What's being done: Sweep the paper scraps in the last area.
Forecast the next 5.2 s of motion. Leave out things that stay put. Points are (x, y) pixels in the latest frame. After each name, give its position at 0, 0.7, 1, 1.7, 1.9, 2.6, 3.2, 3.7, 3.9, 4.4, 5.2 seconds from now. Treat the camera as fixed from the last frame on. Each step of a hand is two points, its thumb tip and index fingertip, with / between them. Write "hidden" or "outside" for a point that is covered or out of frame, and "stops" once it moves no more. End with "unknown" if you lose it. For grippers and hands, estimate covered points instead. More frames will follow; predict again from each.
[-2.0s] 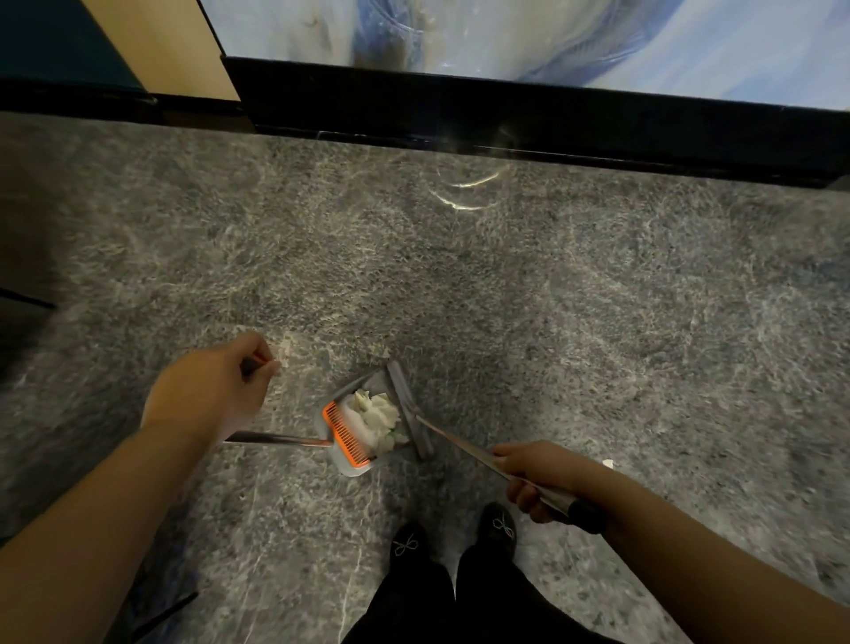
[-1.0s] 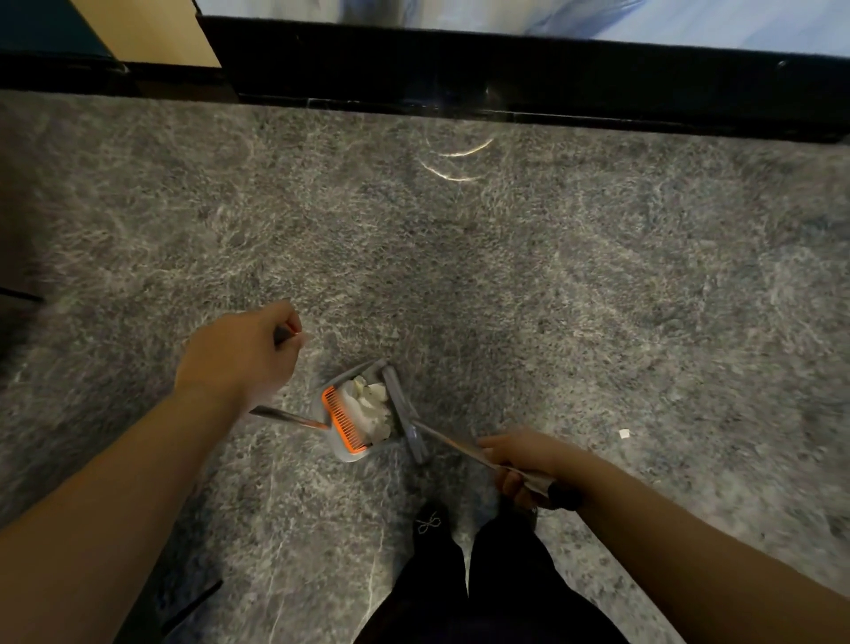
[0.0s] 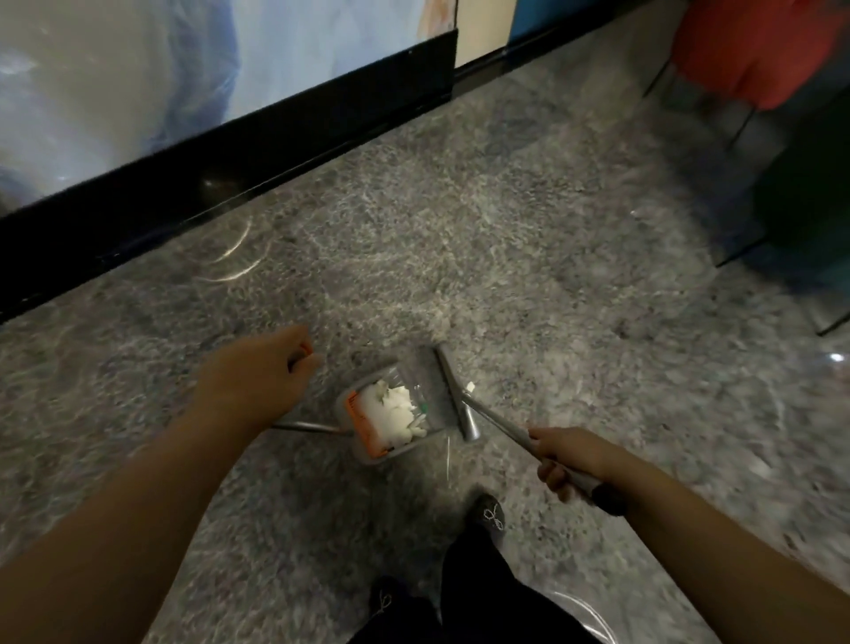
gray long-handled dustpan with orange comb: (382, 417) (491, 359) (503, 349) (514, 339) (537, 333) (538, 331) (544, 333) (709, 364) (833, 404) outside outside
gray broom with metal handle: (507, 429) (589, 394) (578, 393) (586, 398) (611, 392) (592, 410) (593, 421) (731, 479) (836, 529) outside outside
pile of white paper scraps: (394, 413) (499, 358) (509, 348) (520, 340) (544, 335) (544, 331) (548, 334) (716, 367) (842, 408) outside outside
left hand: (315, 356)/(302, 360) (462, 295)/(451, 295) (472, 286)/(463, 285) (488, 289)/(474, 289) (522, 288)/(506, 285) (531, 276)/(525, 269) (538, 279)/(529, 269) (702, 298)/(702, 284) (832, 328)/(830, 316) outside outside
right hand: (541, 449)/(521, 435) (605, 402)/(592, 401) (592, 409)/(590, 416) (618, 415)/(591, 408) (635, 409)/(615, 407) (602, 427)/(603, 427) (606, 436)/(592, 437) (742, 505)/(736, 511) outside/(841, 559) outside outside

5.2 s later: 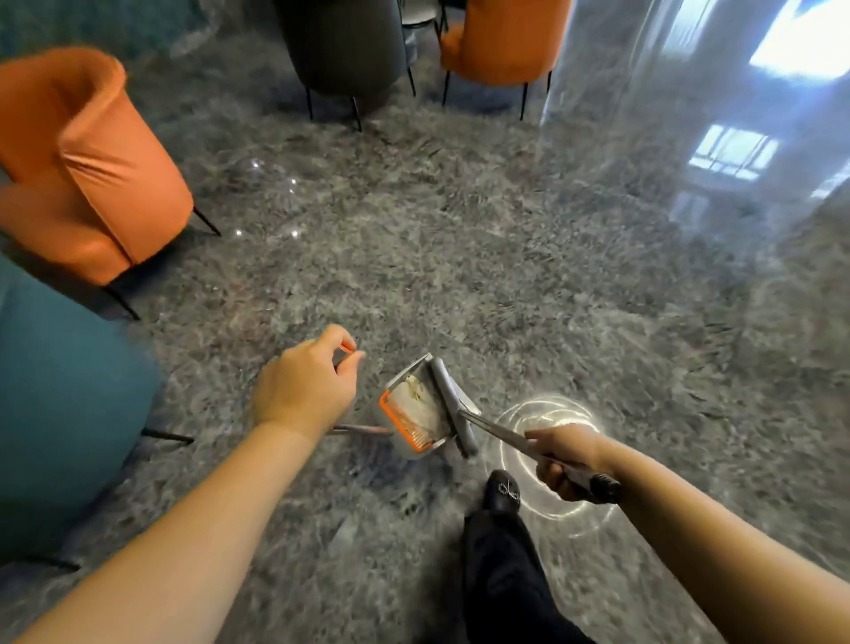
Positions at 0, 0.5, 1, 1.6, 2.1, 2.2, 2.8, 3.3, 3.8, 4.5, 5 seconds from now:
gray long-handled dustpan with orange comb: (416, 408) (493, 207) (520, 109) (570, 41) outside outside outside outside outside outside outside
gray broom with metal handle: (509, 437) (553, 254) (565, 163) (602, 85) (611, 44) (614, 38) outside outside outside outside outside
pile of white paper scraps: (420, 401) (495, 204) (522, 107) (572, 39) outside outside outside outside outside outside outside
left hand: (358, 356)/(349, 355) (449, 166)/(443, 167) (493, 77)/(489, 77) (549, 16)/(546, 14) outside outside outside outside outside outside outside
right hand: (531, 443)/(517, 446) (571, 253)/(556, 260) (578, 161)/(566, 165) (611, 83)/(603, 90) (614, 44)/(611, 48) (617, 37)/(616, 42) (657, 1)/(653, 3) outside outside outside outside

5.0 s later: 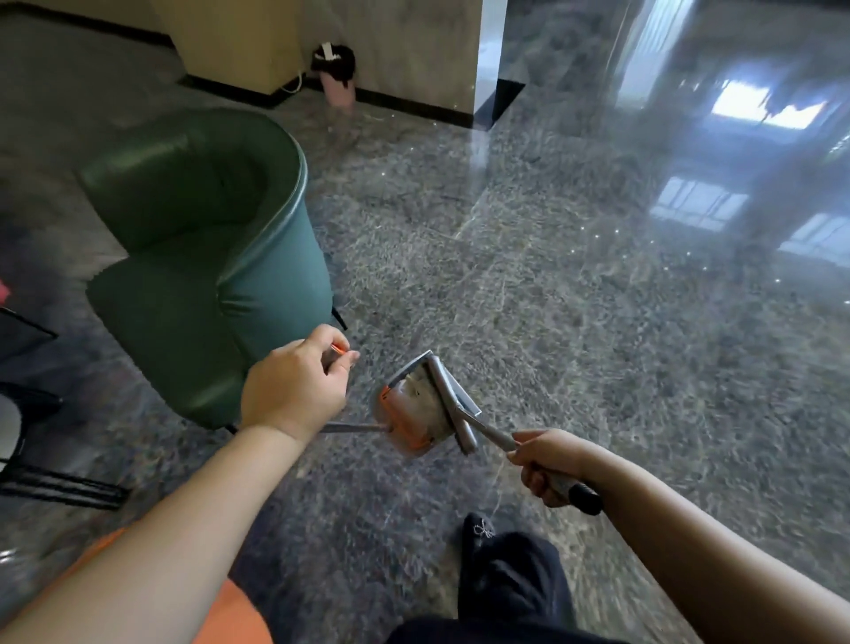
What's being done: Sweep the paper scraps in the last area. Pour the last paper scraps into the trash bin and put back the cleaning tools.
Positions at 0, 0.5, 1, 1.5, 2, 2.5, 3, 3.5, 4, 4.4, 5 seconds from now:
gray long-handled dustpan with orange comb: (417, 408) (401, 201) (392, 97) (382, 31) outside outside outside outside outside outside outside
gray broom with metal handle: (501, 440) (465, 245) (443, 133) (423, 64) (387, 26) outside outside outside outside outside outside
pile of white paper scraps: (420, 402) (403, 240) (396, 142) (383, 79) (354, 39) (347, 6) outside outside outside outside outside
left hand: (351, 356)/(342, 352) (354, 169)/(349, 167) (356, 70)/(352, 65) (346, 16)/(342, 9) outside outside outside outside outside outside outside
right hand: (514, 459)/(500, 439) (476, 249)/(471, 244) (452, 142)/(452, 134) (429, 70)/(428, 66) (395, 32)/(394, 27) outside outside outside outside outside outside

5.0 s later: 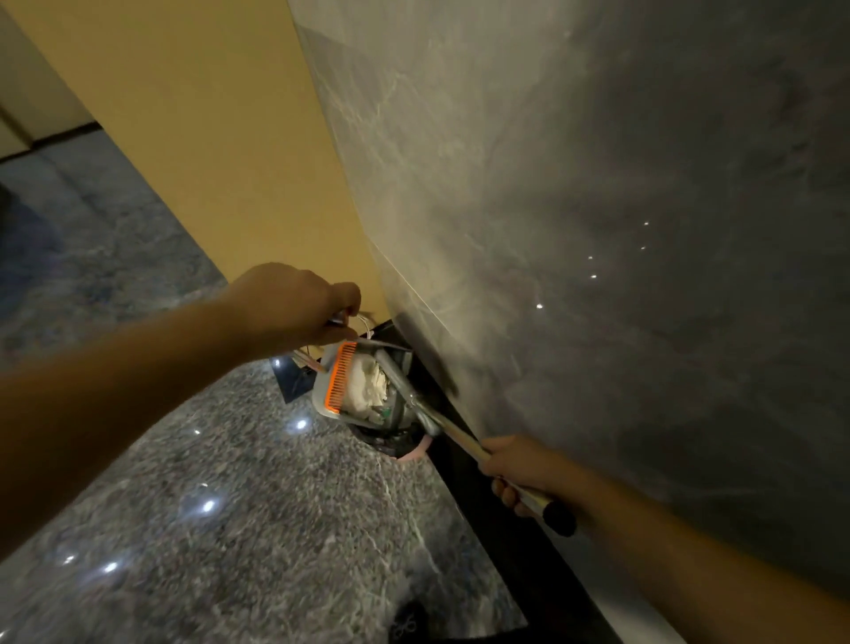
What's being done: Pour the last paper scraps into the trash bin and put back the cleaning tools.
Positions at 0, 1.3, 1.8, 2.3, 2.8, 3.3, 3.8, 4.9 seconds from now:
gray long-handled dustpan with orange comb: (360, 384) (379, 375) (377, 372) (369, 364) (372, 359) (356, 358) (327, 376) outside
gray broom with metal handle: (464, 442) (472, 447) (472, 446) (470, 445) (471, 441) (468, 440) (464, 439) outside
pile of white paper scraps: (369, 385) (406, 382) (413, 392) (416, 396) (419, 393) (384, 404) stops
left hand: (356, 325)/(354, 298) (419, 324)/(409, 300) (417, 323)/(413, 298) (410, 290)/(402, 257) (404, 282)/(391, 255) (395, 287)/(381, 260) (316, 263)/(284, 240) outside
right hand: (481, 465)/(470, 460) (490, 480)/(476, 461) (488, 481)/(477, 467) (486, 479)/(475, 471) (488, 473)/(473, 457) (487, 474)/(472, 459) (482, 475)/(470, 463) outside

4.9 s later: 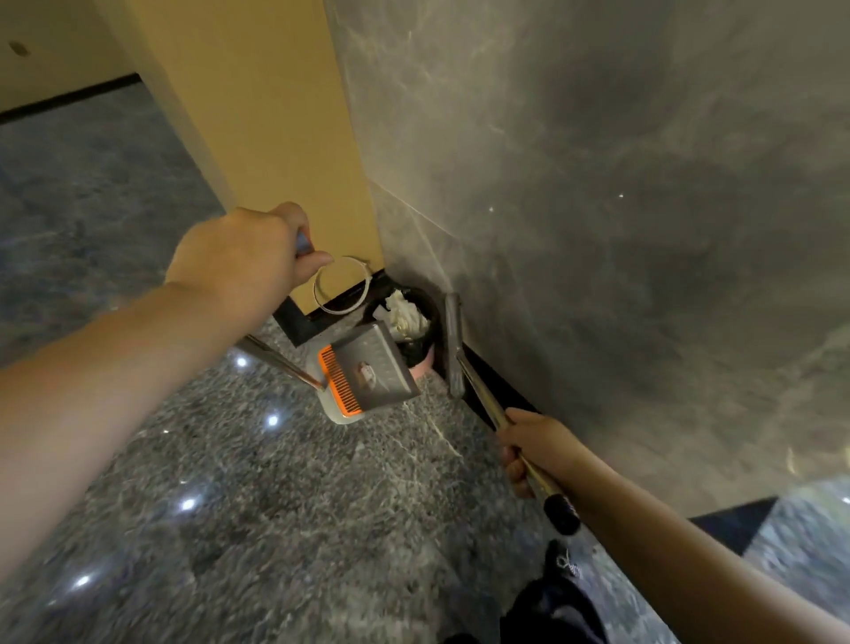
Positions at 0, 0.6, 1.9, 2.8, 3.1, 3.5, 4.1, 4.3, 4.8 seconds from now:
gray long-handled dustpan with orange comb: (364, 374) (459, 455) (543, 348) (531, 318) (531, 314) (527, 320) (546, 319) (557, 320) (566, 314)
gray broom with metal handle: (490, 405) (541, 446) (585, 389) (583, 337) (593, 317) (603, 318) (611, 351) (609, 354) (614, 347)
left hand: (329, 255)/(291, 241) (418, 361)/(390, 352) (527, 289)/(509, 286) (537, 283)/(529, 275) (534, 274)/(527, 268) (530, 270)/(521, 266) (557, 278)/(545, 276) (568, 284)/(558, 282) (569, 281)/(567, 272)
right hand: (502, 435)/(493, 424) (549, 468)/(552, 495) (606, 368)/(608, 367) (607, 314)/(610, 308) (610, 293)/(616, 288) (622, 299)/(629, 284) (636, 324)/(649, 326) (643, 331)/(655, 333) (657, 318)/(665, 318)

